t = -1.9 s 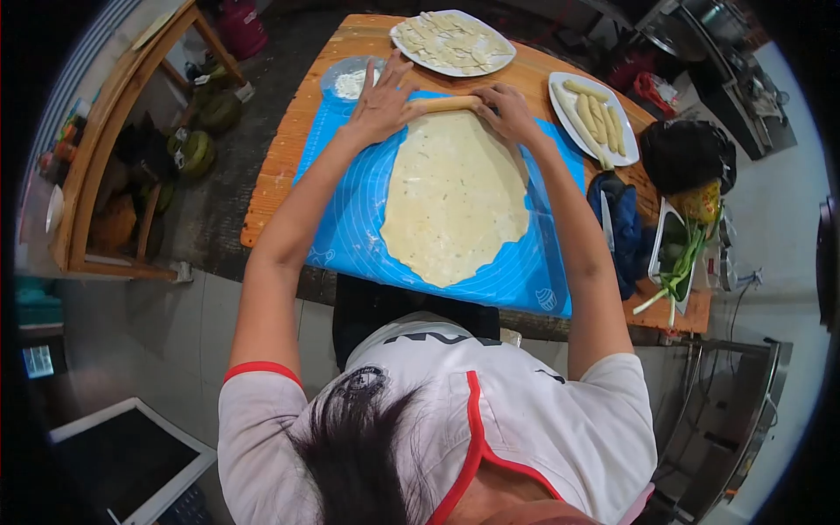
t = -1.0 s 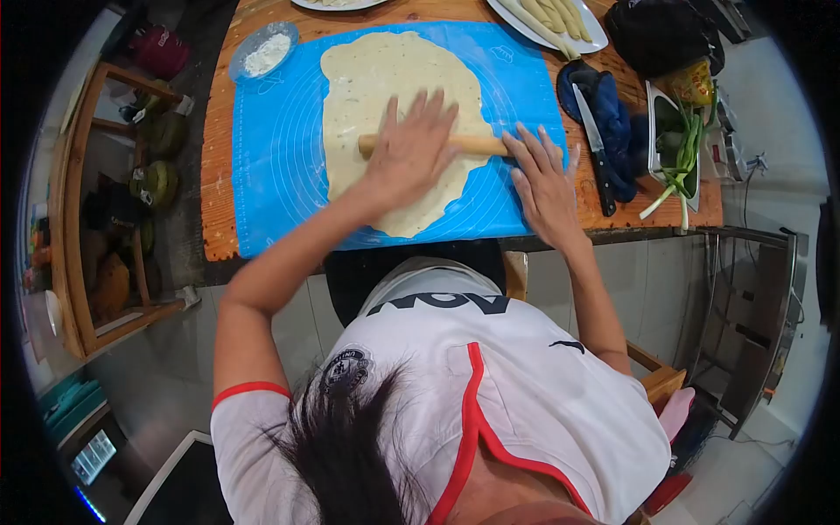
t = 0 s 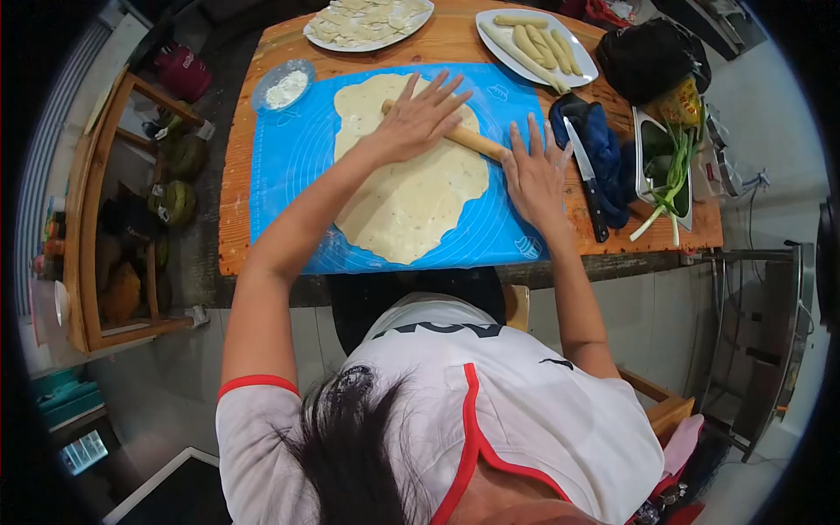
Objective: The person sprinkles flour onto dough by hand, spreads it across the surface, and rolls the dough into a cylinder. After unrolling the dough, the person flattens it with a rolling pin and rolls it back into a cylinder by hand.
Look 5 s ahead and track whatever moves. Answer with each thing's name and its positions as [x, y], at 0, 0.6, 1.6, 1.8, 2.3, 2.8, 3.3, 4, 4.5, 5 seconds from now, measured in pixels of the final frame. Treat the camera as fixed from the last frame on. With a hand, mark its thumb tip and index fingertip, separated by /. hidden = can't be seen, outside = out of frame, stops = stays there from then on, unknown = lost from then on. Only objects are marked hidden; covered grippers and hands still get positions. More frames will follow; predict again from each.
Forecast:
wooden rolling pin: [462, 135] [472, 99] [428, 75] [439, 70] [508, 85] [516, 97] [506, 88] [385, 79] [383, 94] [387, 95]
left hand: [458, 123]/[470, 98] [463, 39]/[469, 16] [440, 29]/[449, 12] [424, 22]/[429, 10] [352, 86]/[349, 81] [346, 97]/[350, 76] [390, 255]/[395, 201] [388, 279]/[408, 210] stops
right hand: [503, 154]/[514, 127] [515, 127]/[513, 114] [456, 75]/[463, 66] [465, 80]/[468, 70] [529, 110]/[533, 92] [362, 128]/[361, 93] [516, 109]/[522, 87] [391, 75]/[385, 55] [400, 112]/[394, 77] [405, 111]/[396, 80]

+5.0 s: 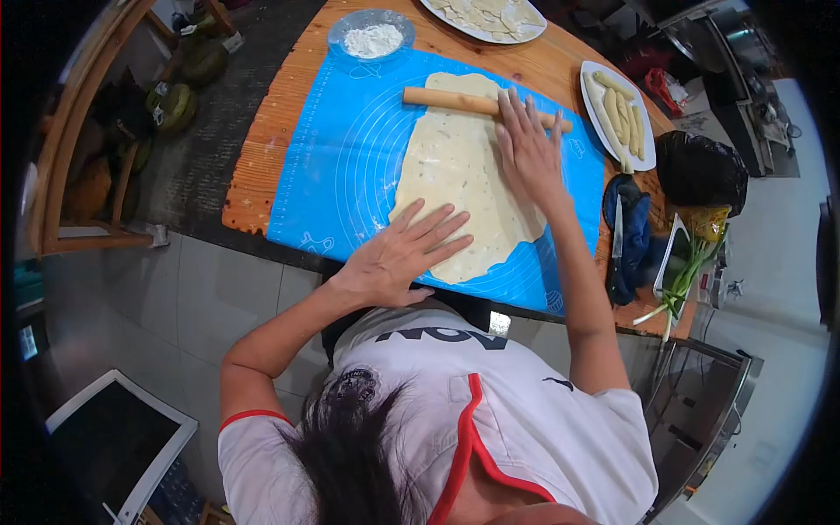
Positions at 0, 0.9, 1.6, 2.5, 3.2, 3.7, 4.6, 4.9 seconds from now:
wooden rolling pin: [491, 106] [482, 104] [455, 84] [449, 97] [448, 69] [439, 66] [602, 169] [610, 211]
right hand: [498, 129]/[503, 94] [497, 113]/[485, 90] [483, 51]/[491, 29] [492, 83]/[511, 50] [479, 40]/[493, 14] [474, 72]/[477, 57] [602, 207]/[611, 188] [461, 66]/[455, 44]

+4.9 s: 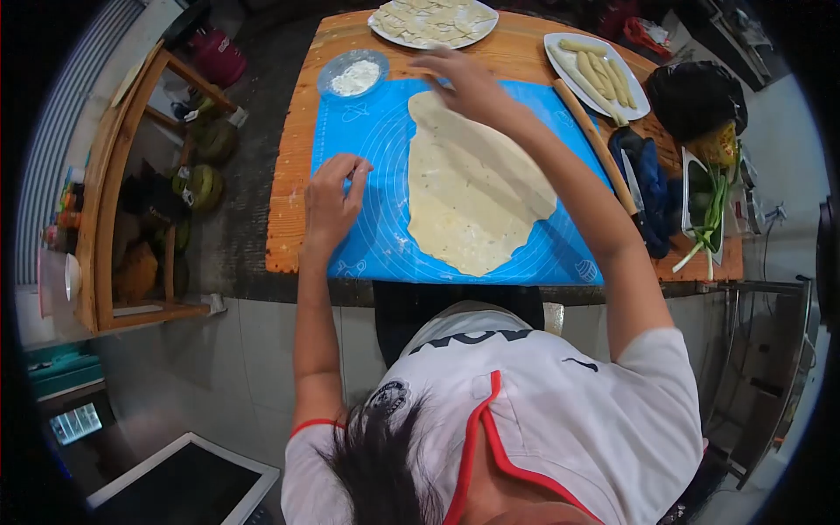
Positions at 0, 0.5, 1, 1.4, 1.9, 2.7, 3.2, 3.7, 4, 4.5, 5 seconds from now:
left hand: [366, 168]/[362, 171] [364, 193]/[362, 188] [360, 192]/[358, 186] [363, 193]/[360, 188] [360, 194]/[357, 188] [360, 194]/[357, 188] [359, 191]/[358, 186] [396, 218]/[399, 212] [392, 220]/[399, 209] [425, 217]/[421, 203] [407, 224]/[404, 208]
right hand: [426, 82]/[413, 65] [353, 75]/[352, 72] [365, 42]/[357, 46] [513, 128]/[503, 124] [476, 77]/[468, 71] [411, 202]/[406, 146] [466, 156]/[478, 106] [472, 279]/[454, 219] [473, 272]/[461, 225] [475, 280]/[469, 253] [464, 310]/[441, 261]

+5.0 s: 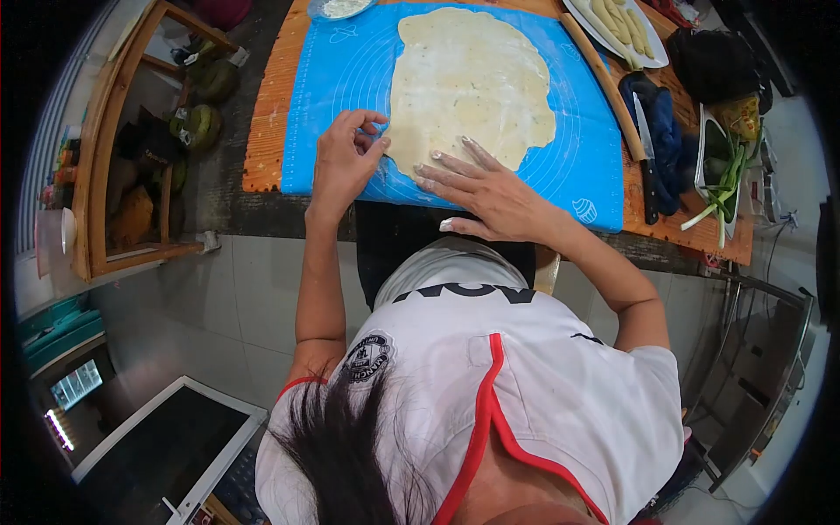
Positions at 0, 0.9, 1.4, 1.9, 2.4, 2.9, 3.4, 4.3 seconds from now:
wooden rolling pin: [609, 84] [609, 84] [609, 84] [603, 77] [445, 168] [438, 186] [439, 196] [543, 43]
left hand: [385, 138]/[383, 121] [420, 203]/[425, 187] [420, 202]/[414, 168] [415, 182]/[416, 174] [331, 136]/[342, 113] [395, 137]/[410, 101] [386, 155]/[399, 113] [408, 54]/[400, 21]
right hand: [442, 235]/[420, 179] [458, 226]/[440, 179] [449, 223]/[433, 170] [610, 98]/[620, 83] [501, 193]/[467, 163] [479, 210]/[447, 188] [487, 228]/[451, 197] [571, 76]/[570, 53]

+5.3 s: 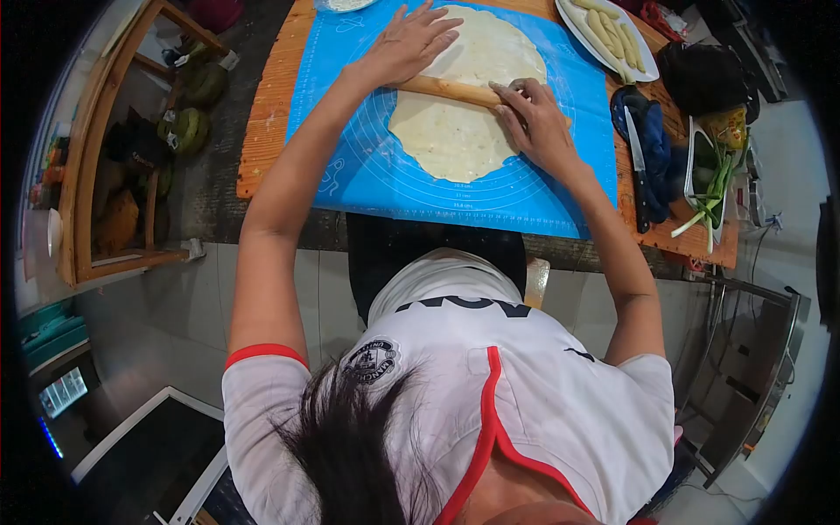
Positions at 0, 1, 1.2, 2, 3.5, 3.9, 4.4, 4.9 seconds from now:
wooden rolling pin: [462, 93] [467, 147] [470, 122] stops
left hand: [445, 40]/[454, 19] [430, 141]/[430, 99] [433, 178]/[439, 160] [440, 185]/[444, 177] [402, 166]/[406, 158] [400, 153]/[407, 147] [396, 148]/[408, 140] [417, 144]/[428, 118]
right hand: [504, 109]/[494, 82] [518, 172]/[511, 138] [524, 131]/[514, 108] [524, 126]/[516, 111] [445, 207]/[444, 174] [433, 182]/[439, 164] [437, 164]/[442, 159] [444, 144]/[451, 139]

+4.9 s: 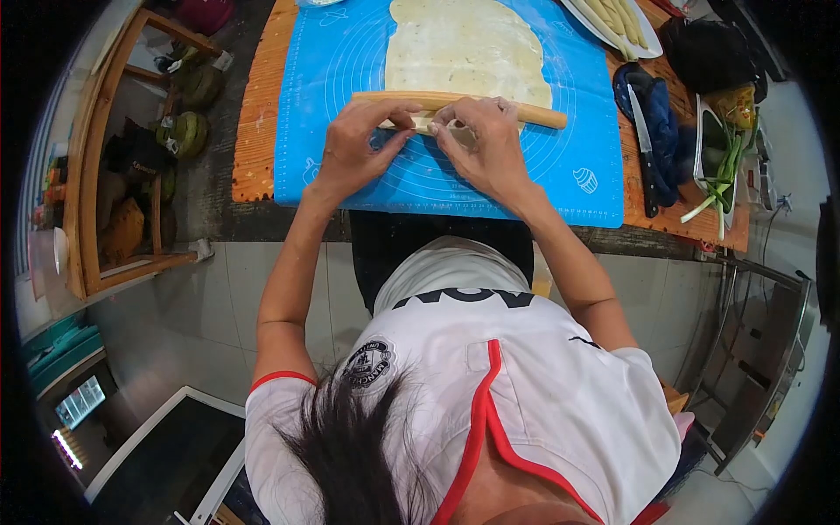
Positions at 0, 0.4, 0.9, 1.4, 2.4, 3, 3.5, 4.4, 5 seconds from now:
wooden rolling pin: [461, 104] [461, 104] [461, 104] [461, 104] [458, 138] [451, 158] [441, 170] [463, 94] [465, 93]
flat sheet of dough: [466, 68] [464, 78] [463, 78] [462, 80] [462, 89] [462, 89] [462, 89] [462, 99] [462, 99]
left hand: [407, 135]/[416, 108] [394, 165]/[408, 148] [425, 171]/[438, 155] [435, 175]/[453, 161] [411, 149]/[412, 102] [416, 178]/[414, 120] [384, 170]/[394, 132] [442, 190]/[434, 173] [443, 195]/[442, 184]
right hand: [435, 134]/[442, 128] [431, 184]/[436, 165] [451, 180]/[456, 169] [460, 181]/[470, 172] [522, 159]/[513, 127] [502, 184]/[490, 151] [501, 192]/[480, 162] [475, 166]/[469, 131] [466, 158]/[463, 121]

